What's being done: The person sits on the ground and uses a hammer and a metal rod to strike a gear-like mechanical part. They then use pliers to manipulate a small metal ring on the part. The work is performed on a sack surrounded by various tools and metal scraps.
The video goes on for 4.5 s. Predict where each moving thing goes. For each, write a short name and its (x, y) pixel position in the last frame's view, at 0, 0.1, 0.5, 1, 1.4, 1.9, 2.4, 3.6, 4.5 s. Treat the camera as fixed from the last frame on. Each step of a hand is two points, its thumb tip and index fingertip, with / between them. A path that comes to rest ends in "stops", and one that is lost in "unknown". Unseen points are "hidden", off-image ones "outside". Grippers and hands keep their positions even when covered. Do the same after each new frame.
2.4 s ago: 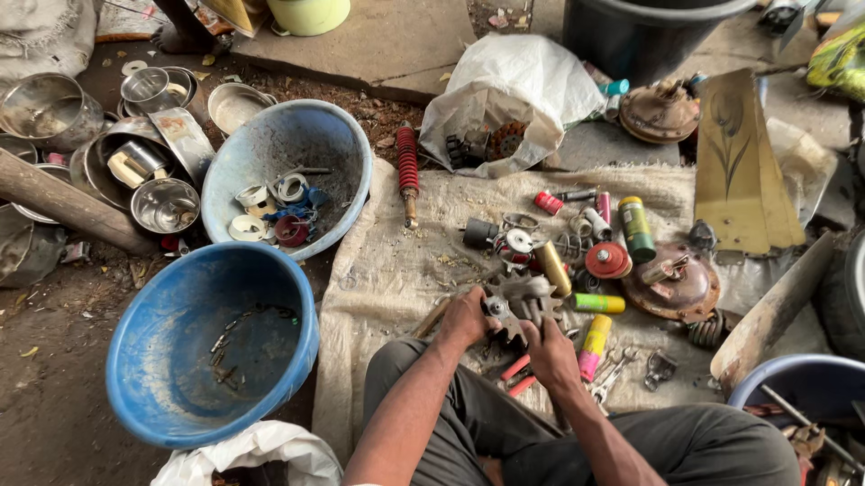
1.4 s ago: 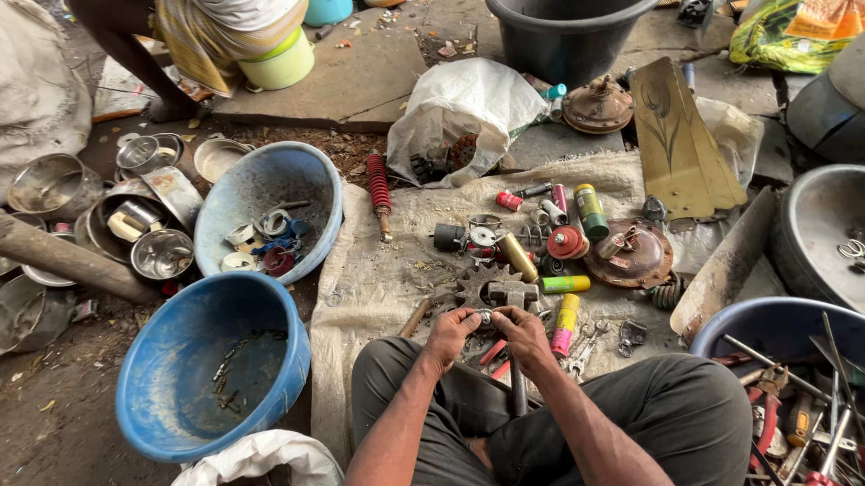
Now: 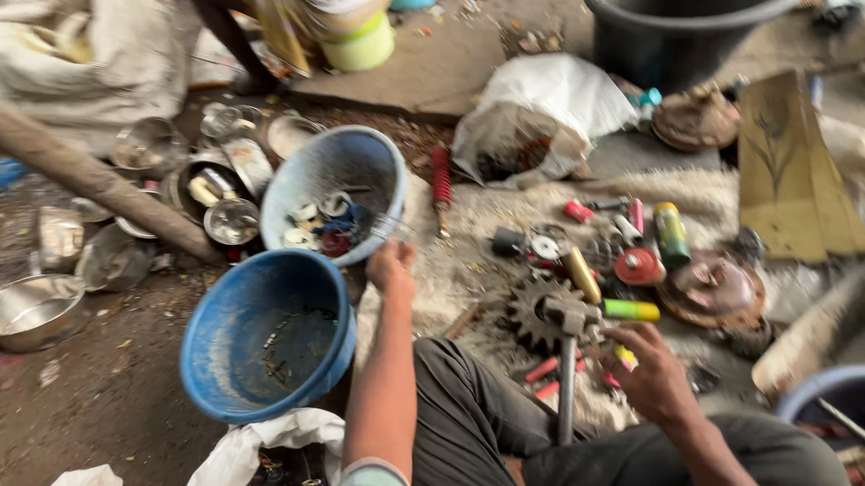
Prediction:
round metal motor housing: (543, 251) (543, 251) (543, 251) (543, 251) (543, 251) (543, 251) (543, 251) (546, 246) (591, 318)
small shiny metal bracket: (389, 229) (366, 217) hidden hidden hidden hidden hidden hidden hidden
small dark metal ring: hidden hidden hidden hidden hidden hidden (721, 331) hidden outside
left hand: (392, 241)/(395, 241) (412, 248)/(419, 249) (481, 307)/(482, 308) (501, 321)/(501, 308) (513, 312)/(507, 302) (555, 327)/(548, 309) (505, 309)/(501, 304) (509, 313)/(505, 313) (517, 307)/(514, 311)
right hand: (603, 359)/(606, 333) (612, 349)/(620, 329) (590, 352)/(596, 337) (585, 352)/(591, 337) (578, 349)/(582, 331) (599, 336)/(596, 334) (725, 311)/(711, 312) (553, 265)/(558, 242) (622, 311)/(597, 305)

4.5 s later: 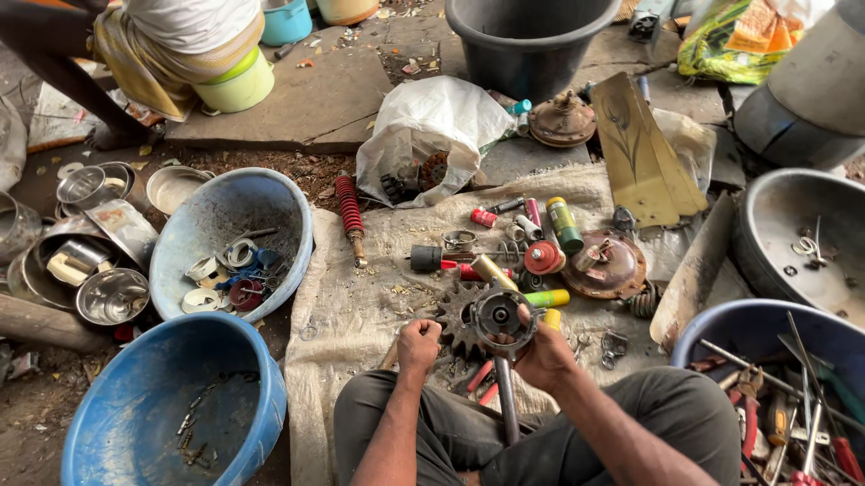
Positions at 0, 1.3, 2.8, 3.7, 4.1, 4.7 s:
metal hammer: (504, 375) (504, 341) (552, 312) (557, 310) (549, 307) (560, 274)
rusty pointed metal rod: (391, 355) (391, 355) (391, 355) (449, 292) (460, 273) (480, 286)
round metal motor housing: (501, 319) (449, 322) (473, 309) stops
left hand: (438, 322)/(437, 326) (431, 313)/(431, 320) (446, 308)/(423, 288) (444, 258)/(443, 275) (475, 256)/(473, 277) (500, 274)/(488, 297)
right hand: (524, 307)/(503, 306) (495, 344)/(493, 353) (542, 313)/(538, 322) (549, 305)/(543, 314) (541, 305)/(536, 313) (556, 316)/(564, 294)

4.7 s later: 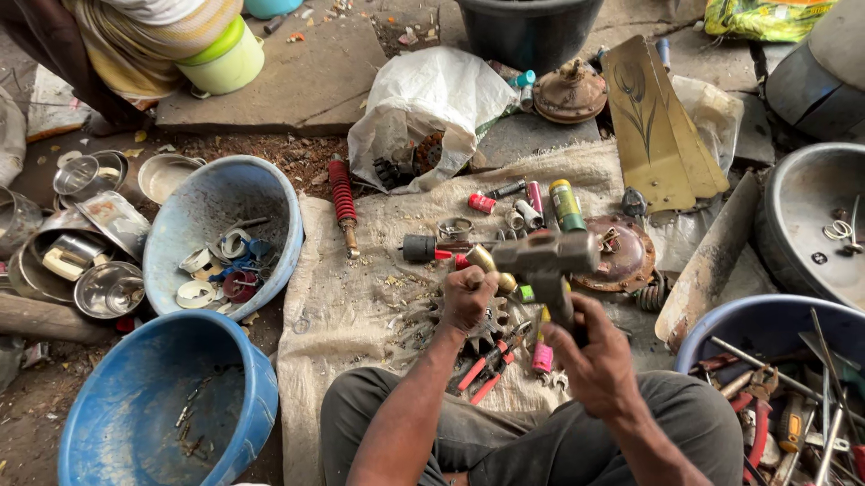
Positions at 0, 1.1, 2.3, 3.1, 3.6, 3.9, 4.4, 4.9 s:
metal hammer: (551, 281) (519, 314) (508, 325) (482, 319) (476, 319) (511, 322) (513, 327) (526, 312)
rusty pointed metal rod: (472, 286) (400, 334) (418, 302) (416, 308) (417, 315) (418, 308) stops
left hand: (494, 273)/(481, 297) (367, 315)/(374, 330) (397, 286)/(397, 289) (396, 298)/(396, 301) (398, 298)/(392, 295) stops
right hand: (547, 327)/(558, 300) (509, 332)/(512, 331) (498, 338)/(503, 333) (476, 341)/(488, 321) (477, 342)/(488, 313) (483, 339)/(487, 317) (481, 331)/(479, 311) (497, 340)/(505, 310)

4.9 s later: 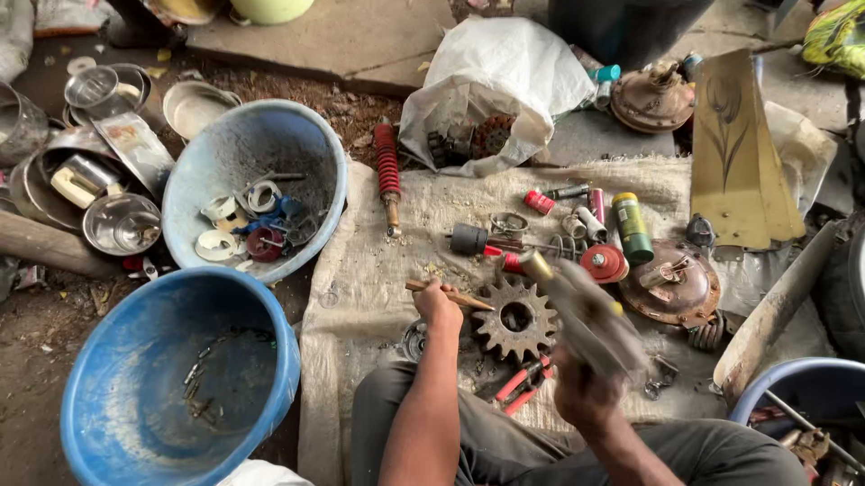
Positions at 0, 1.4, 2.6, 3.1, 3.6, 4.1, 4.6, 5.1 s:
metal hammer: (591, 328) (529, 347) (531, 318) (536, 335) (549, 380) (563, 400) (563, 400) (598, 414)
rusty pointed metal rod: (450, 294) (448, 312) (454, 282) (450, 299) (443, 307) (379, 320) (416, 310) (445, 311)
round metal motor housing: (414, 340) (414, 340) (414, 340) (416, 346) (418, 351) (421, 356) (499, 332) (471, 312)
left hand: (433, 278)/(430, 280) (439, 282)/(419, 280) (443, 272)/(432, 276) (431, 274)/(420, 274) (412, 279)/(423, 291) (351, 314)/(346, 312) (440, 296)/(440, 295) (487, 313)/(453, 288)
right hand: (555, 351)/(567, 321) (532, 354)/(544, 329) (537, 352)/(552, 332) (530, 354)/(543, 346) (530, 359)/(548, 362) (437, 368)/(419, 356) (523, 324)/(511, 320) (534, 351)/(550, 333)

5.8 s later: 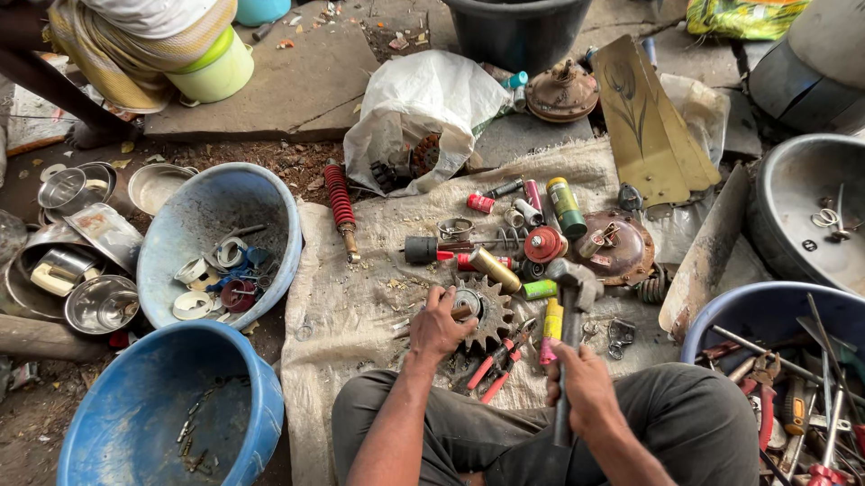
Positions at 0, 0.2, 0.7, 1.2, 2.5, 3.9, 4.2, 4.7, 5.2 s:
metal hammer: (572, 316) (555, 315) (549, 315) (545, 321) (547, 326) (497, 283) (523, 279) (540, 338) (562, 366)
rusty pointed metal rod: (439, 321) (437, 322) (446, 320) (453, 317) (449, 273) (453, 282) (444, 278) (394, 327) (419, 352)
round metal motor housing: (464, 305) (463, 306) (475, 304) (476, 307) (476, 307) (476, 307) (476, 307) (455, 323) (468, 370)
left hand: (476, 321)/(452, 288) (468, 325)/(450, 291) (462, 322)/(470, 292) (463, 320)/(475, 290) (466, 252)/(466, 275) (473, 278)/(488, 269) (457, 265)/(458, 281) (354, 312)/(369, 326) (383, 337)/(406, 344)
right hand: (557, 341)/(557, 353) (536, 344)/(534, 355) (532, 347)/(527, 353) (528, 346)/(524, 354) (525, 347)/(525, 354) (503, 309)/(521, 292) (520, 314)/(532, 280) (523, 336)/(524, 346) (460, 413)/(477, 319)

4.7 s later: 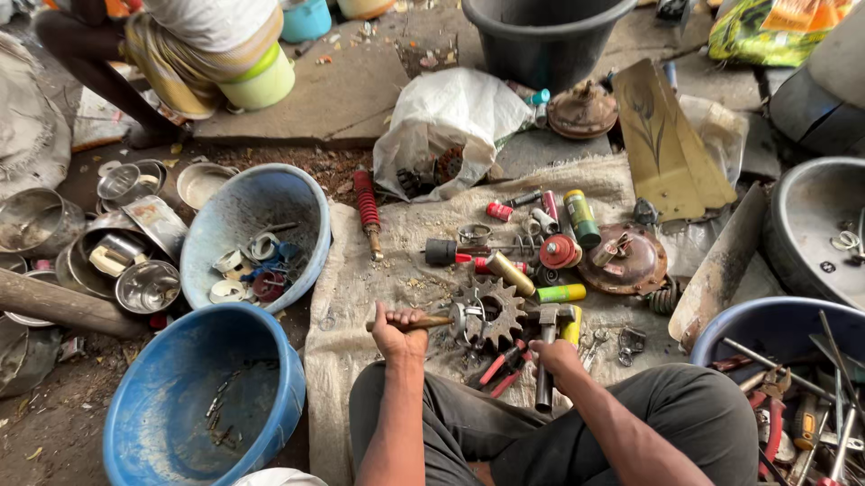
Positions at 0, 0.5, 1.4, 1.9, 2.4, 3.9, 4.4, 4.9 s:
rusty pointed metal rod: (411, 323) (432, 349) (453, 357) hidden hidden hidden hidden hidden
round metal motor housing: (468, 321) (477, 356) (496, 327) (461, 341) (446, 334) (466, 356) (476, 345) (463, 347)
red-handled pliers: (504, 367) (504, 367) (504, 367) (504, 367) (503, 364) (535, 342) (555, 346) (517, 375)
left hand: (375, 306)/(388, 319) (400, 333)/(421, 341) (439, 318)/(432, 319) (436, 323)/(454, 311) (423, 326)/(434, 302) (434, 319)/(470, 321) (440, 317)/(473, 319) (429, 312)/(464, 314)
right hand: (531, 341)/(533, 352) (469, 395)/(488, 312) (496, 348)/(519, 295) (501, 337)/(502, 302) (489, 360)/(489, 377) (559, 400)/(541, 386) (547, 368)/(541, 339) (530, 417)/(506, 379)

